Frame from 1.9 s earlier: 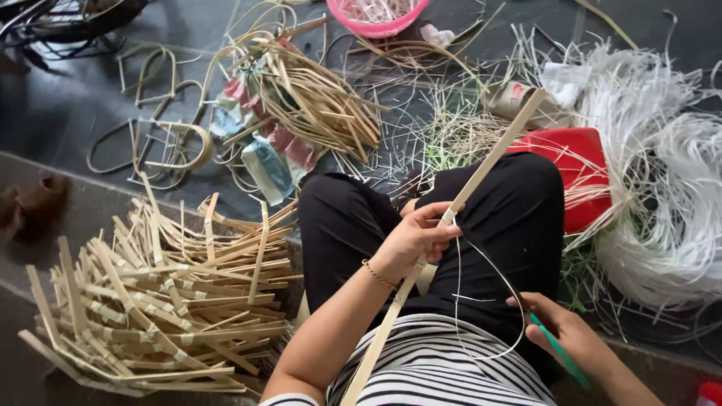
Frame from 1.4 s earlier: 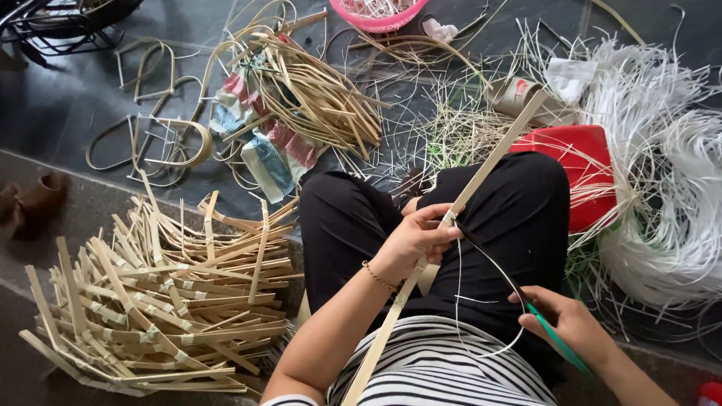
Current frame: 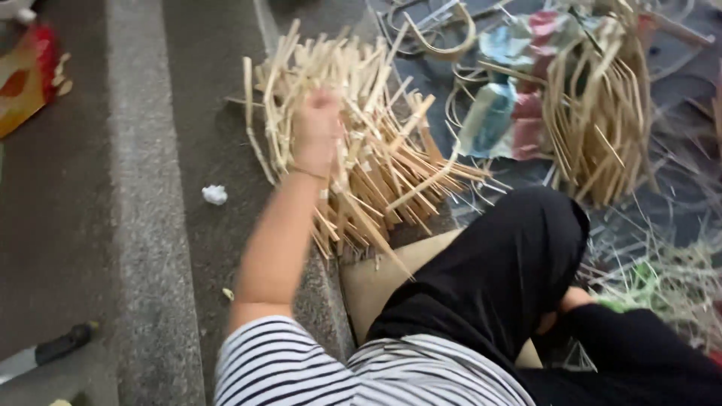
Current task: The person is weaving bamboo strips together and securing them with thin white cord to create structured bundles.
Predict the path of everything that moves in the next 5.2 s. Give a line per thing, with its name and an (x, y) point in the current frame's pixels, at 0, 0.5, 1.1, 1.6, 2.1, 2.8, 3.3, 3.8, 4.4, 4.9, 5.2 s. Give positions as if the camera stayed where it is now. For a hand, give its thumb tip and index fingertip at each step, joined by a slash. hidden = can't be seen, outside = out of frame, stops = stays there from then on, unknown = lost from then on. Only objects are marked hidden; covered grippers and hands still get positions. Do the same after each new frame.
bamboo strip: hidden hidden (560, 135) (637, 285) (645, 359) (614, 375) (644, 399) (635, 404) outside outside outside
thin white cord: hidden hidden (660, 334) outside outside outside outside outside outside (643, 393) outside
left hand: (336, 99)/(337, 87) (454, 95)/(451, 89) (576, 162)/(560, 158) (630, 270)/(620, 265) (627, 329)/(609, 341) (619, 327)/(640, 308) outside/(633, 387) (615, 394)/(618, 384) (619, 398)/(633, 394) outside outside

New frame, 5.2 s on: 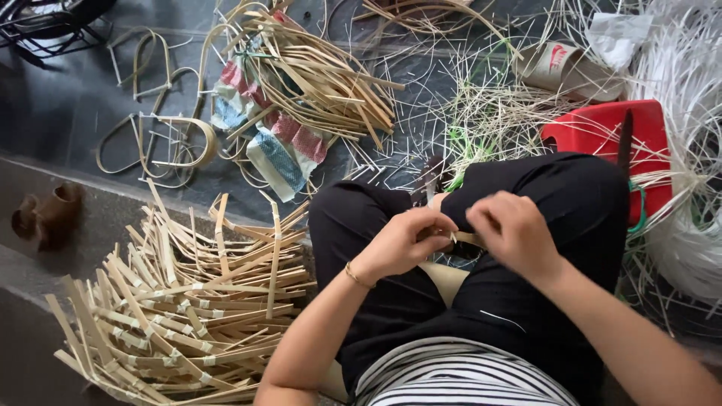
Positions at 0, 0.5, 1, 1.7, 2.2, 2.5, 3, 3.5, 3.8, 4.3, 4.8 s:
bamboo strip: (457, 237) (463, 239) (455, 227) (458, 231) (456, 225) (457, 230) (455, 225) (459, 225) (460, 224) (457, 222) (388, 184)
thin white cord: (453, 237) (462, 223) (455, 230) (454, 198) (511, 266) (454, 197) (487, 279) (455, 225) (456, 228) (454, 210) (426, 203)
left hand: (446, 242)/(452, 228) (453, 245)/(452, 221) (449, 231)/(457, 221) (450, 241)/(457, 226) (449, 229)/(454, 217) (452, 241)/(456, 225) (450, 231)/(456, 219) (453, 230)/(460, 215) (452, 229)/(456, 216) (452, 232)/(462, 211) (397, 123)/(409, 134)
right hand: (467, 222)/(469, 220) (463, 199)/(462, 211) (463, 246)/(455, 242) (454, 212)/(458, 222) (468, 241)/(466, 237) (452, 204)/(450, 216) (465, 252)/(467, 246) (480, 225)/(477, 219) (466, 251)/(464, 247) (453, 202)/(447, 207) (429, 137)/(423, 121)

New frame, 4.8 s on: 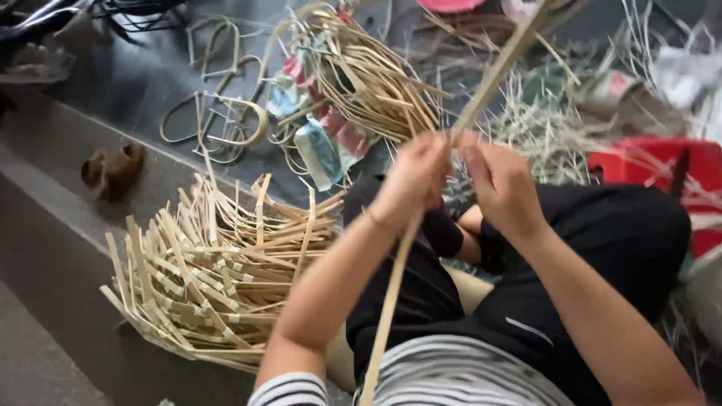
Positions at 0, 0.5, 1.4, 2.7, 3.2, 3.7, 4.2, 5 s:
bamboo strip: (426, 192) (430, 238) (430, 241) (424, 236) (423, 234) (414, 230) (427, 184) (509, 245)
green-handled scissors: (678, 180) (678, 180) (678, 180) (678, 180) (678, 180) (678, 180) (652, 231) (623, 295)
thin white cord: (460, 218) (437, 210) (460, 197) (432, 217) (420, 222) (489, 246) (463, 237) (538, 300)
left hand: (442, 137)/(452, 148) (428, 204)/(446, 213) (432, 208)/(445, 217) (428, 218)/(438, 217) (416, 204)/(434, 212) (420, 193)/(433, 196) (453, 153)/(463, 159) (539, 187)/(543, 194)
right hand: (471, 152)/(467, 137) (511, 203)/(502, 198) (454, 206)/(460, 190) (439, 209)/(437, 209) (434, 226)/(421, 218) (561, 273)/(557, 267) (625, 264)/(665, 240) (584, 310)/(636, 275)

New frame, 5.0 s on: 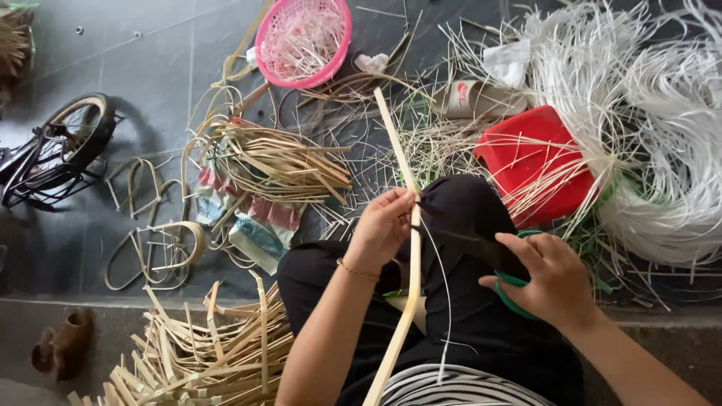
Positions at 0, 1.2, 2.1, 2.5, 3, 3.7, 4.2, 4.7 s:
bamboo strip: (415, 248) (464, 330) (483, 304) (483, 304) (483, 304) (483, 304) (473, 309) (484, 237)
green-handled scissors: (494, 257) outside outside outside outside outside hidden hidden
thin white cord: hidden (539, 256) (499, 236) (444, 218) (419, 254) (465, 264) (610, 302) (544, 263)
left hand: (408, 193)/(413, 197) (438, 315)/(428, 294) (451, 268)/(466, 281) (337, 280)/(343, 280) (402, 270)/(415, 260) (427, 291)/(432, 295) (442, 291)/(435, 281) (427, 280)/(427, 265)
right hand: (482, 281)/(502, 235) (540, 249)/(546, 249) (567, 180)/(555, 178) (606, 118)/(597, 121) (440, 260)/(428, 250) (474, 253)/(462, 249) (574, 311)/(563, 300) (659, 225)/(646, 220)

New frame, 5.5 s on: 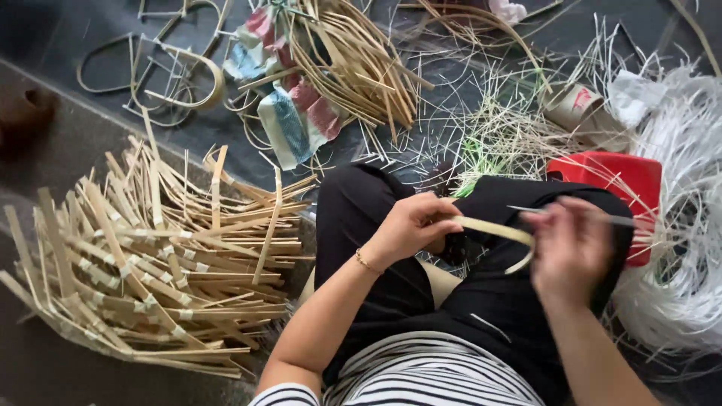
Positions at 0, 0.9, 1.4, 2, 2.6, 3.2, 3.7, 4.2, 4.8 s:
bamboo strip: (474, 224) (471, 239) (484, 238) (488, 243) (496, 255) (494, 244) (497, 255) stops
thin white cord: (570, 214) (533, 336) (558, 316) (498, 222) (570, 260) (515, 219) (557, 258) (526, 210) (539, 270)
left hand: (456, 230)/(456, 216) (460, 249)/(460, 234) (473, 245)/(482, 229) (472, 243)/(482, 235) (483, 258)/(486, 240) (480, 245)/(491, 235) (481, 259)/(488, 239) (478, 252)/(488, 245) (483, 252)/(489, 234)
right hand: (562, 210)/(562, 205) (474, 272)/(474, 268) (482, 268)/(484, 261) (495, 217)/(500, 217) (502, 220)/(499, 222) (530, 252)/(530, 250) (512, 226)/(505, 222) (618, 151)/(613, 170) (509, 228)/(505, 227)

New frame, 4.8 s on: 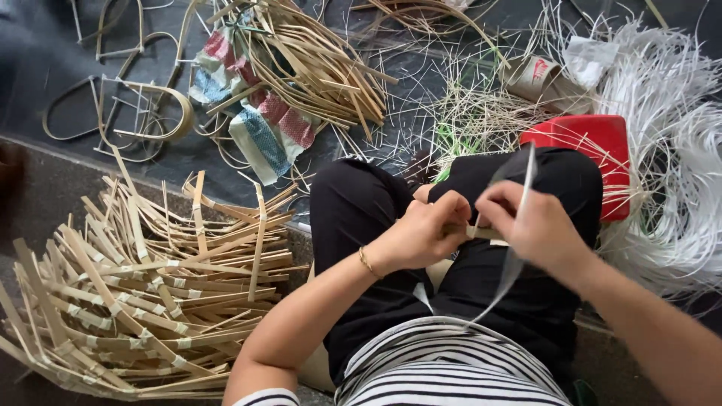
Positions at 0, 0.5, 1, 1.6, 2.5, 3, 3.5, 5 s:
bamboo strip: (476, 232) (474, 228) (475, 231) (470, 227) (477, 229) (481, 219) (454, 220) (474, 225)
thin white cord: (517, 242) (498, 168) (434, 220) (483, 205) (489, 192) (497, 194) (430, 237) (527, 243)
left hand: (462, 235)/(464, 216) (461, 232)/(470, 223) (463, 240)/(466, 216) (461, 231)/(466, 226) (481, 234)/(489, 223) (475, 226)/(477, 214) (451, 230)/(455, 212) (461, 233)/(463, 219)
right hand: (483, 207)/(479, 207) (505, 208)/(504, 206) (477, 198)/(477, 204) (481, 249)/(481, 242) unknown

